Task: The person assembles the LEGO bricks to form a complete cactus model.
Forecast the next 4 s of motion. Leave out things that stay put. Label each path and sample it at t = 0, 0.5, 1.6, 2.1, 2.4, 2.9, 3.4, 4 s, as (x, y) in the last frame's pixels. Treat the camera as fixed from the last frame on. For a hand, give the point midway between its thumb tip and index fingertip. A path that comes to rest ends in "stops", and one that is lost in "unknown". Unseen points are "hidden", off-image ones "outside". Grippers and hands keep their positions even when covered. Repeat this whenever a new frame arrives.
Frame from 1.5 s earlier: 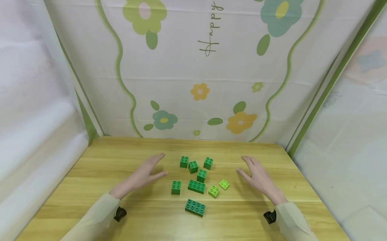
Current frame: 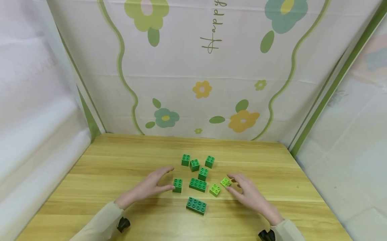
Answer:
right hand: (227, 183) (222, 188) (209, 202) (202, 207) stops

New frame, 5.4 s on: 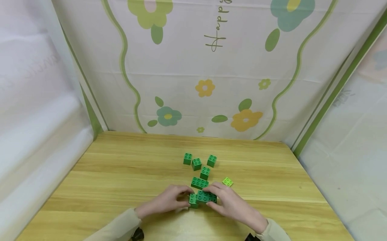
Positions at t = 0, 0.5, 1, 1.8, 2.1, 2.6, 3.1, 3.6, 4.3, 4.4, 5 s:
right hand: (205, 199) (202, 200) (199, 200) (198, 200) (196, 200) (196, 200) (197, 200) (197, 201) (197, 200) (197, 200) (202, 201)

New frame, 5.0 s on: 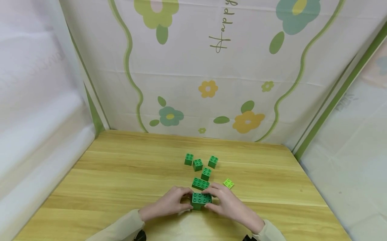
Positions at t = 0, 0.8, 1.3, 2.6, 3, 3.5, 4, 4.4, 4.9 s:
green square brick: (197, 207) (197, 208) (198, 208) (203, 212) stops
dark green long brick: (202, 199) (202, 200) (203, 201) (209, 205) stops
green long brick: (201, 183) (201, 183) (201, 183) (201, 183) (202, 181) (205, 177) (209, 175) stops
left hand: (194, 205) (194, 206) (194, 206) (200, 203) (206, 197) (211, 192) (217, 191) stops
right hand: (203, 201) (208, 203) (208, 204) (216, 208) stops

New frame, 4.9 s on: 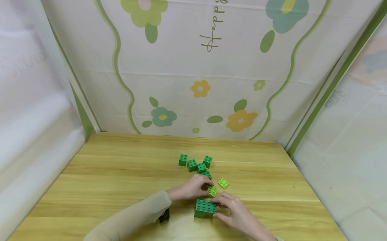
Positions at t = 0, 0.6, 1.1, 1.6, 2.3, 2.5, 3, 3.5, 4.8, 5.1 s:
lime green square brick: (212, 191) (205, 188) (200, 191) (200, 198) (201, 203) stops
left hand: (212, 192) (204, 188) (199, 193) (199, 200) (200, 206) (201, 206) stops

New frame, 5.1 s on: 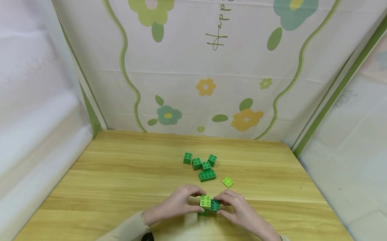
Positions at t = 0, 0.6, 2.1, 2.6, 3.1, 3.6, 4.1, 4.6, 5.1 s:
green long brick: (207, 175) (207, 175) (207, 176) (206, 178) (204, 179) (200, 177) (198, 182) (198, 186) (198, 190)
left hand: (206, 207) (203, 188) (204, 178) (203, 181) (203, 181) (198, 180) (195, 184) (196, 189) (195, 193)

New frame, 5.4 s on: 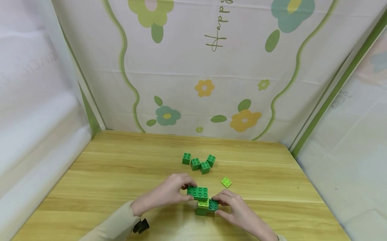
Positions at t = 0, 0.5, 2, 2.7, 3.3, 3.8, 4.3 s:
left hand: (195, 196) (197, 198) (198, 201) (198, 201) (199, 201) (199, 201) (193, 183)

